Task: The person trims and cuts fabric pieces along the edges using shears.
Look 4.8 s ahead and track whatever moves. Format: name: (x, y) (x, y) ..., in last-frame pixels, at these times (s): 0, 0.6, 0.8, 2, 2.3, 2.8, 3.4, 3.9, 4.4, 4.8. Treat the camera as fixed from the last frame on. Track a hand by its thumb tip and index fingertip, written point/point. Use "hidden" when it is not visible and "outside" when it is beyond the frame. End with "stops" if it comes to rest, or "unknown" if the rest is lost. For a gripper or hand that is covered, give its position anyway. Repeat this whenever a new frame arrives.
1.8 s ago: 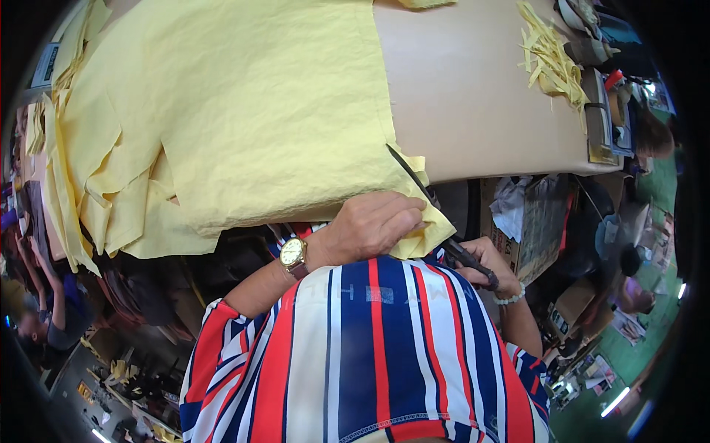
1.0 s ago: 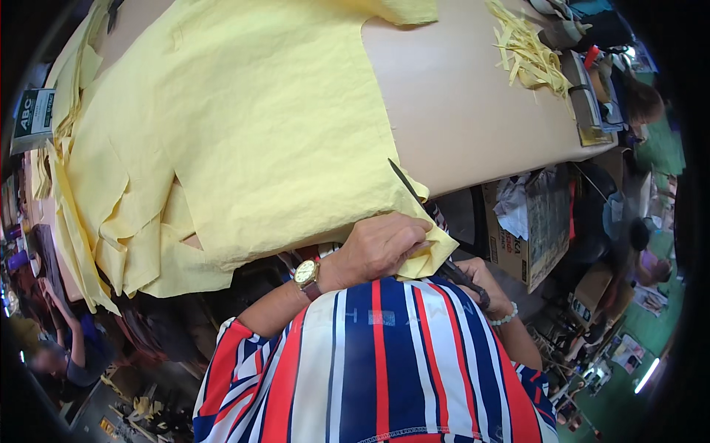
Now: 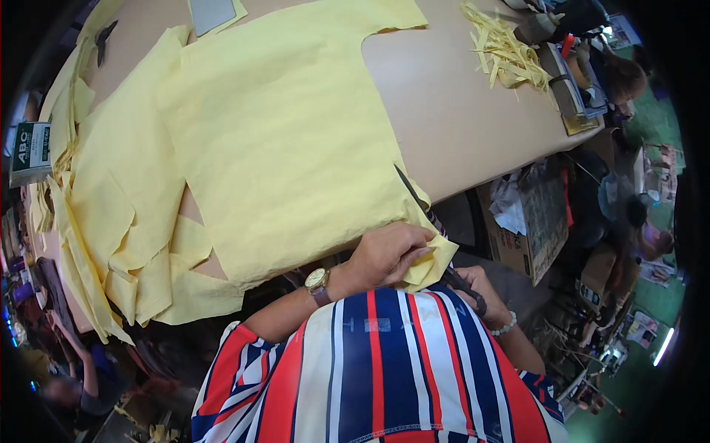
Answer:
large black shears: (439, 235) (434, 222) (426, 223) (429, 219) (424, 211) (420, 205) (422, 209) (418, 197) (419, 186) (420, 185)
large yellow fabric panel: (288, 150) (286, 143) (285, 144) (285, 145) (286, 143) (286, 140) (285, 136) stops
left hand: (422, 250)/(420, 246) (416, 251)/(416, 243) (386, 204)/(377, 163) (395, 205)/(381, 179) (390, 201)/(376, 173) (381, 196)/(370, 174) unknown
right hand: (443, 292)/(452, 296) (435, 277)/(431, 279) (431, 277)/(434, 281) (431, 271)/(431, 275) (423, 259)/(421, 261) (417, 250)/(420, 255) (424, 257)/(426, 259) (418, 245)/(433, 254) (421, 235)/(433, 244) (422, 233)/(434, 241)

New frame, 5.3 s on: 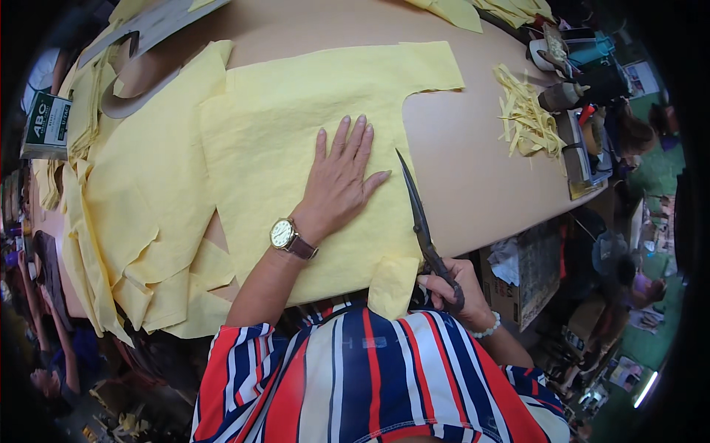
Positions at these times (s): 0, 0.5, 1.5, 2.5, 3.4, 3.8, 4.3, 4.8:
large black shears: (424, 235) (424, 227) (423, 208) (408, 206) (402, 193) (401, 193) (398, 192) (395, 210)
large yellow fabric panel: (314, 180) (312, 178) hidden (313, 172) (309, 165) (311, 164) (311, 171) (318, 187)
right hand: (421, 277)/(425, 283) (422, 267)/(426, 274) (424, 247)/(429, 255) (405, 245)/(407, 255) (398, 227)/(403, 241) (396, 227)/(401, 240) (392, 226)/(397, 237) (388, 243)/(392, 254)

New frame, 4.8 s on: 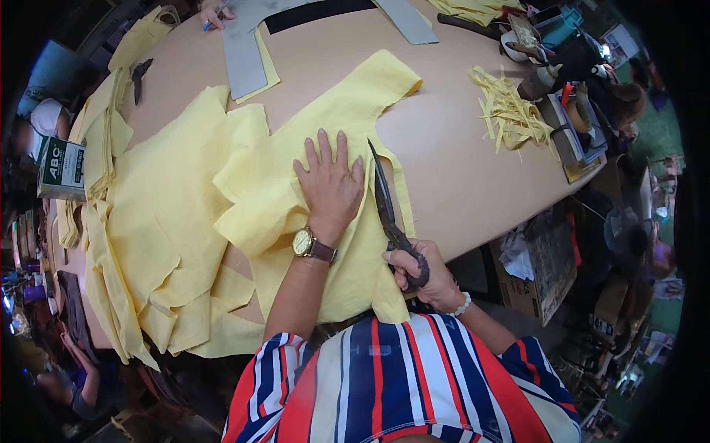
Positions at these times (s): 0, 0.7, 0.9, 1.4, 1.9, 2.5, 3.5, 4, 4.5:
large black shears: (389, 221) (401, 221) (403, 227) (400, 233) (400, 237) (397, 228) (393, 225) (390, 230) (386, 222)
large yellow fabric panel: (319, 210) (328, 215) (331, 219) (336, 234) (336, 235) (336, 235) (340, 239) stops
left hand: (357, 160)/(340, 134) (360, 149)/(350, 110) (361, 163)/(342, 121) (354, 178)/(333, 144) unknown
right hand: (387, 252)/(392, 262) (404, 251)/(409, 261) (409, 260)/(416, 271) (409, 271)/(415, 282) (407, 275)/(415, 284) (404, 263)/(411, 273) (396, 257)/(404, 269) (389, 264)/(398, 274) (386, 251)/(393, 263)

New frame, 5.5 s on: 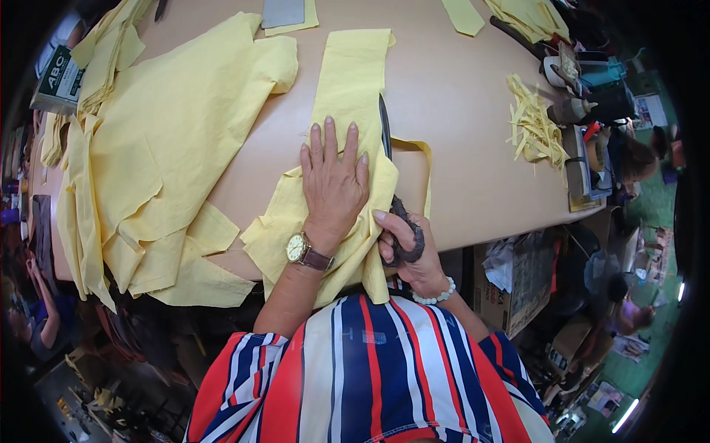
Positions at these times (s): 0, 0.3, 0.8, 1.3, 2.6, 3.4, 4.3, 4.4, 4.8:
large black shears: (394, 188) (393, 186) (401, 162) (405, 152) (401, 154) (401, 161) stops
large yellow fabric panel: (336, 205) (334, 202) (337, 174) (341, 173) (343, 188) stops
left hand: (362, 157)/(353, 124) (348, 113)/(324, 98) (339, 82)/(342, 64) (366, 107)/(341, 62) (368, 126)/(339, 66) (348, 97)/(336, 58) (363, 127)/(340, 63) (364, 126)/(341, 62) (361, 121)/(338, 61)
right hand: (379, 212)/(376, 222) (377, 211)/(379, 224) (391, 211)/(396, 228) (414, 209)/(401, 227) (400, 207)/(392, 223) (391, 218)/(388, 231) (409, 206)/(396, 217) (406, 205)/(395, 217) (390, 209)/(391, 220)

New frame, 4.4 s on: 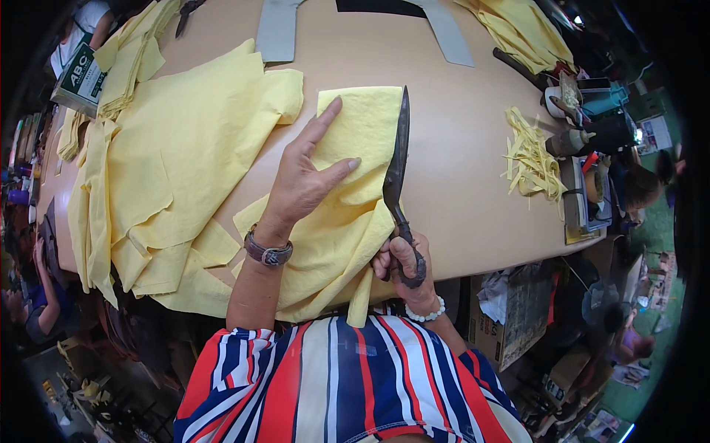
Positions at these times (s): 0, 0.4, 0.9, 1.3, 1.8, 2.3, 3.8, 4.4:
large black shears: (393, 194) (390, 198) (389, 203) (393, 203) (393, 205) (392, 206) (402, 204) (404, 205)
left hand: (357, 163)/(339, 101) (354, 158)/(337, 101) (348, 123)/(343, 83) (354, 146)/(340, 84) (351, 159)/(337, 88) (341, 141)/(326, 89) (353, 164)/(350, 97) (351, 164)/(343, 95)
right hand: (392, 238)/(383, 249) (378, 241)/(379, 252) (375, 256)/(380, 267) (388, 257)/(381, 263) (382, 252)/(379, 258) (370, 254)/(375, 262) (373, 261)/(373, 252) (363, 260)/(375, 264)

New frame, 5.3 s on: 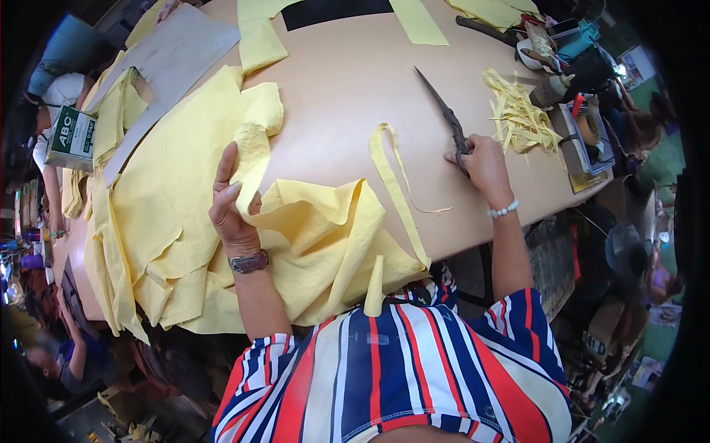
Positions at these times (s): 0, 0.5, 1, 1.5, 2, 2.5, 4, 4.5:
large black shears: (453, 122) (450, 117) (450, 117) (450, 117) (450, 117) (450, 117) (463, 241) (452, 255)
large yellow fabric panel: (322, 238) (326, 235) (327, 235) (333, 222) (338, 175) (110, 139) (208, 186) (217, 186)
thin yellow fabric strip: (393, 188) (433, 182) (578, 18) hidden hidden hidden hidden hidden
left hand: (239, 190)/(233, 144) (243, 193)/(245, 148) (252, 199)/(254, 154) (336, 173)/(325, 118) (254, 161)/(254, 156) (48, 211)/(43, 201) (383, 185)/(389, 171) (405, 194)/(412, 181)
right hand: (452, 154)/(466, 156) (433, 142)/(425, 127) (595, 14)/(595, 9) (360, 115)/(343, 87) outside outside (462, 278)/(465, 286) (450, 297)/(458, 304)

